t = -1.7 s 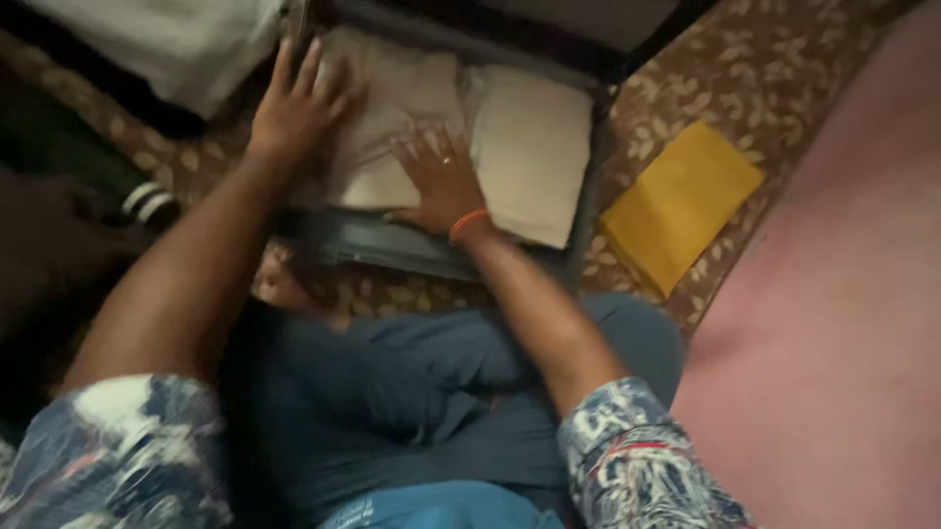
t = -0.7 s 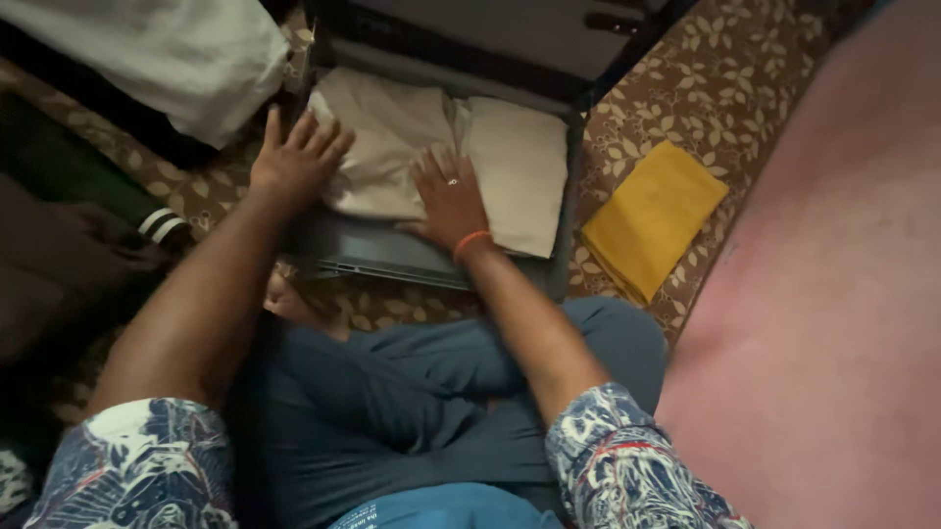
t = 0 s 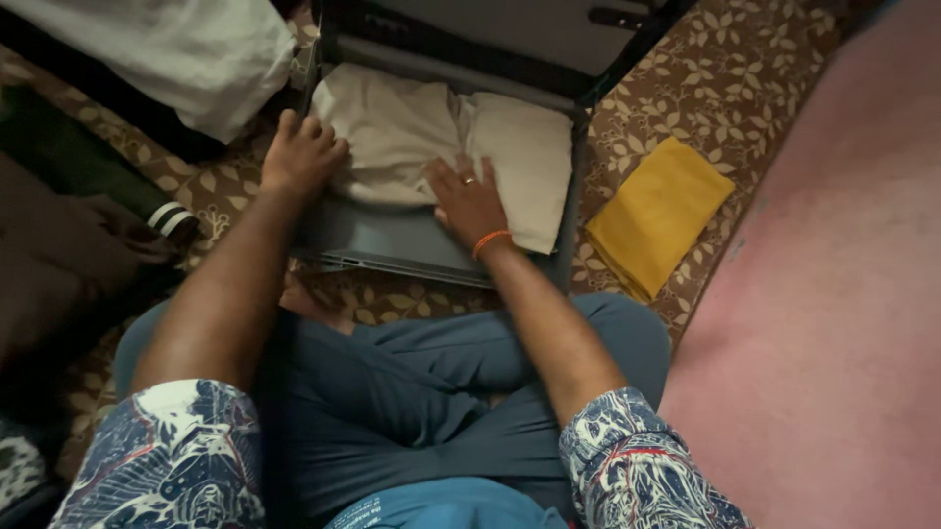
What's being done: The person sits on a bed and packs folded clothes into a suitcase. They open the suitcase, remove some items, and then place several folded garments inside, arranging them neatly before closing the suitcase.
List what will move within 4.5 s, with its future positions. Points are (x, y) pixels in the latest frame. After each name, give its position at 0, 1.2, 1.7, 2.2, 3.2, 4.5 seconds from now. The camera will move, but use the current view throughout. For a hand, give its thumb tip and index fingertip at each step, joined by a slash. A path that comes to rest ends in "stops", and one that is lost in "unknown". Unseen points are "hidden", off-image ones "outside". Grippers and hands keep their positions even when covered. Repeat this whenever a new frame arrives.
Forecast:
folded beige trousers: (387, 135) (399, 134) (388, 110) stops
folded yellow cloth: (660, 217) (660, 217) (660, 217) (658, 207) (420, 153) (378, 171)
left hand: (335, 160)/(335, 149) (379, 218)/(394, 117) (408, 213)/(408, 133) (403, 201)/(380, 132) (278, 102)/(359, 109) (336, 217)/(335, 176)
right hand: (438, 215)/(426, 169) (419, 196)/(435, 132) (638, 227)/(646, 227) (640, 229)/(633, 225) (505, 171)/(481, 125) (430, 212)/(426, 161)

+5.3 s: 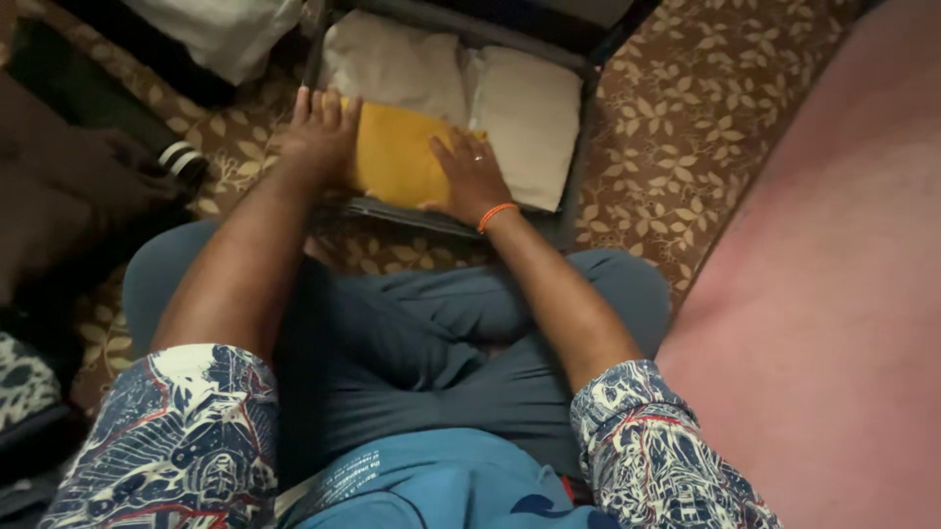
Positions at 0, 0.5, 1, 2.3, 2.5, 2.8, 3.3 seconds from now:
folded yellow cloth: (397, 154) (403, 158) (400, 161) (364, 181) stops
folded brown garment: hidden hidden hidden (42, 230) (30, 242) (29, 235) (268, 126)
left hand: (364, 195)/(355, 94) (365, 184)/(354, 84) (373, 208)/(364, 105) (98, 269)/(61, 281) (78, 253)/(68, 270) (59, 229)/(80, 226) (223, 83)/(257, 77)
right hand: (421, 210)/(436, 140) (426, 205)/(449, 135) (418, 211)/(434, 143) (377, 234)/(381, 190) (379, 228)/(383, 189) (383, 219)/(389, 185) (410, 138)/(378, 134)

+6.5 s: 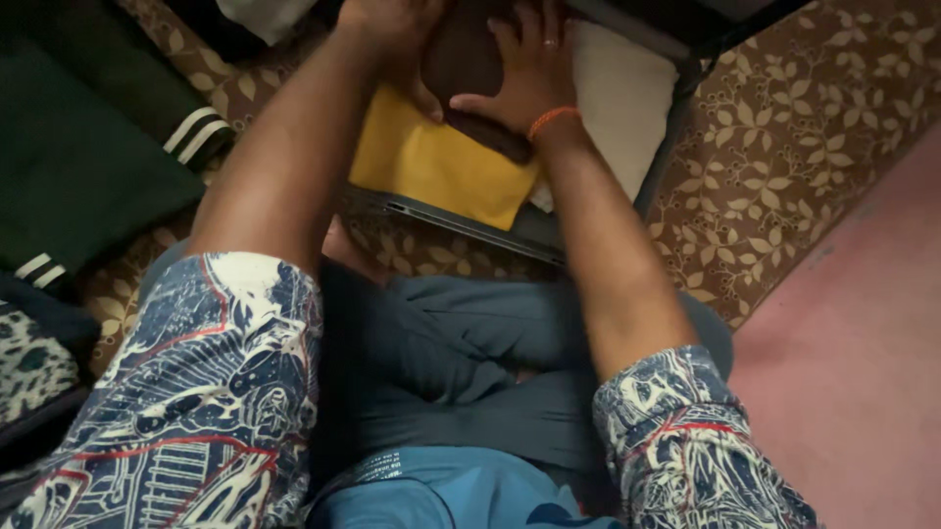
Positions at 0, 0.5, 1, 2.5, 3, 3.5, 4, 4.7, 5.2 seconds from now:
folded brown garment: (473, 66) (463, 58) (482, 88) stops
small folded dark green sweater: (73, 162) (73, 162) (73, 162) (558, 158) (571, 174) (572, 185) (561, 187) (576, 202) (573, 197)
right hand: (457, 104)/(500, 17) (458, 112)/(498, 32) (395, 195)/(396, 163) (607, 110)/(570, 92) (603, 165)/(598, 164) (584, 202)/(608, 187) (591, 220)/(594, 146) (596, 233)/(591, 154) (574, 232)/(578, 160)

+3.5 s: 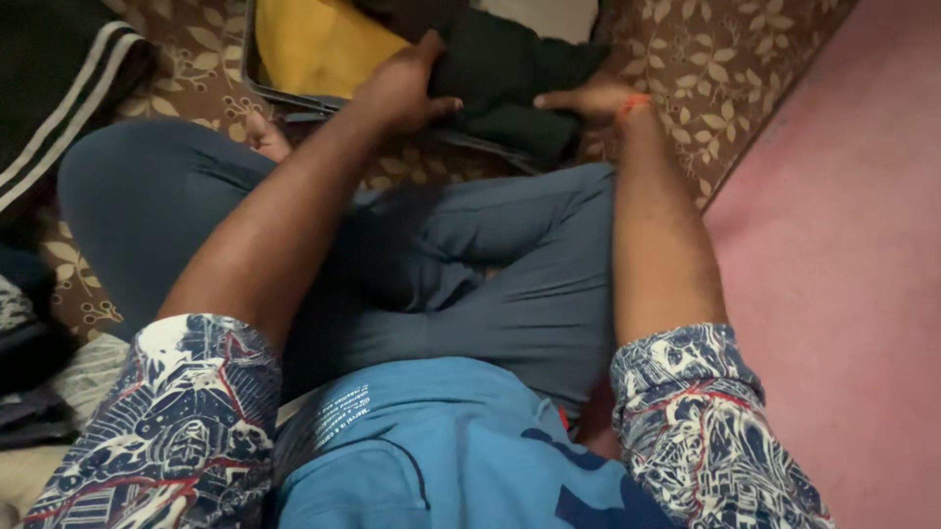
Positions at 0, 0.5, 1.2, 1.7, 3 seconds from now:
small folded dark green sweater: (510, 84) (485, 83) (519, 103) (518, 96) (518, 92)
left hand: (456, 108)/(439, 48) (441, 128)/(503, 30) (449, 135)/(513, 51) (443, 118)/(517, 62) (467, 135)/(517, 57)
right hand: (536, 107)/(566, 89) (541, 126)/(534, 33) (551, 142)/(536, 46) (527, 143)/(523, 56) (528, 146)/(533, 31)

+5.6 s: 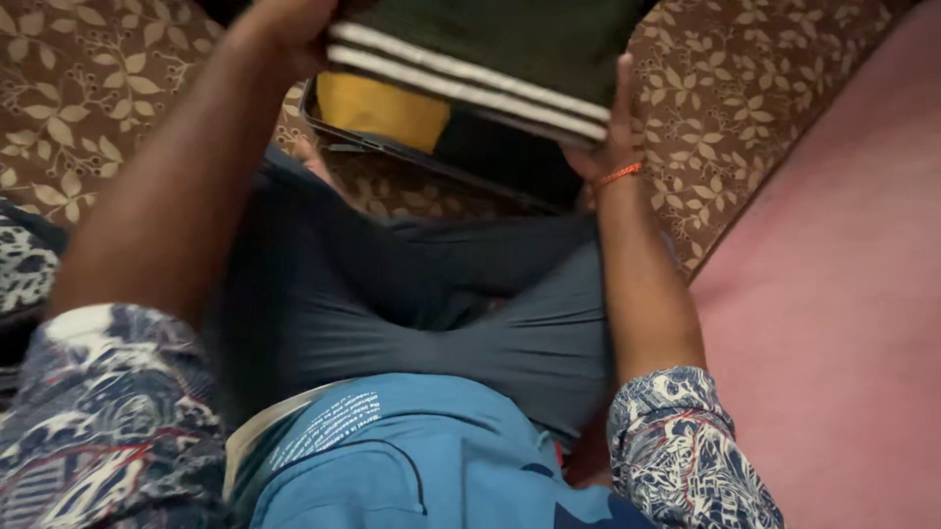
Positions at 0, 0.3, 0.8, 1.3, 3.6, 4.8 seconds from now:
folded olive sweater with white-striped hem: (485, 51) (453, 80) (469, 65) (495, 41) (428, 37) (428, 37)
folded light grey garment: outside outside outside outside outside (542, 70)
left hand: outside (365, 78)/(352, 65) (394, 68)/outside (415, 130)/(435, 15) outside (435, 64)/(426, 58)
right hand: (632, 70)/(575, 48) (522, 122)/(532, 94) (527, 106)/(593, 46) (479, 101)/(530, 56) (459, 94)/(483, 61) (579, 113)/(598, 103)

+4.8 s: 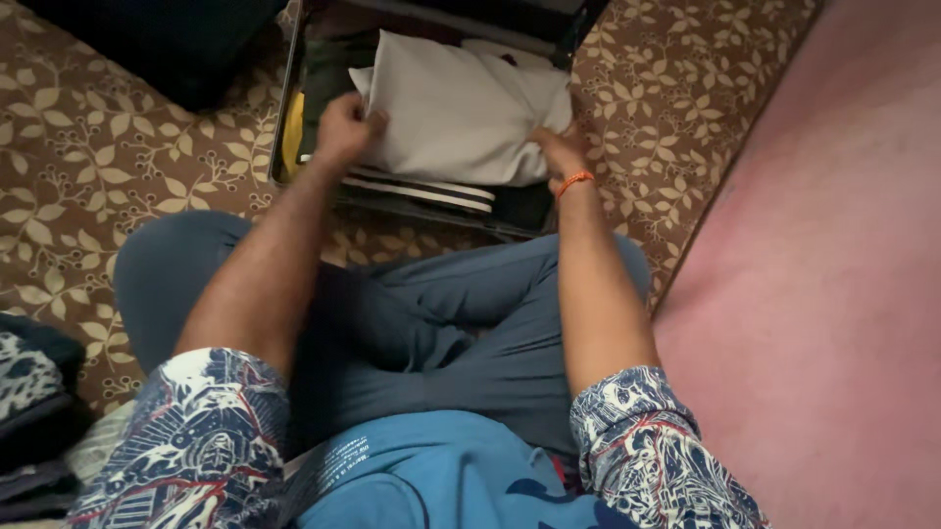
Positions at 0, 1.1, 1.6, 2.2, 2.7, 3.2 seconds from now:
folded light grey garment: (460, 110) (453, 91) (468, 121) (459, 91) (464, 103) (469, 90)
left hand: (382, 111)/(374, 106) (440, 122)/(421, 47) (460, 176)/(463, 109) (467, 177)/(486, 142) (437, 136)/(432, 86) (437, 134)/(423, 77)
right hand: (532, 128)/(550, 114) (476, 116)/(510, 68) (520, 43)/outside (554, 115)/(586, 81) (510, 127)/(559, 105) (523, 114)/(549, 98)

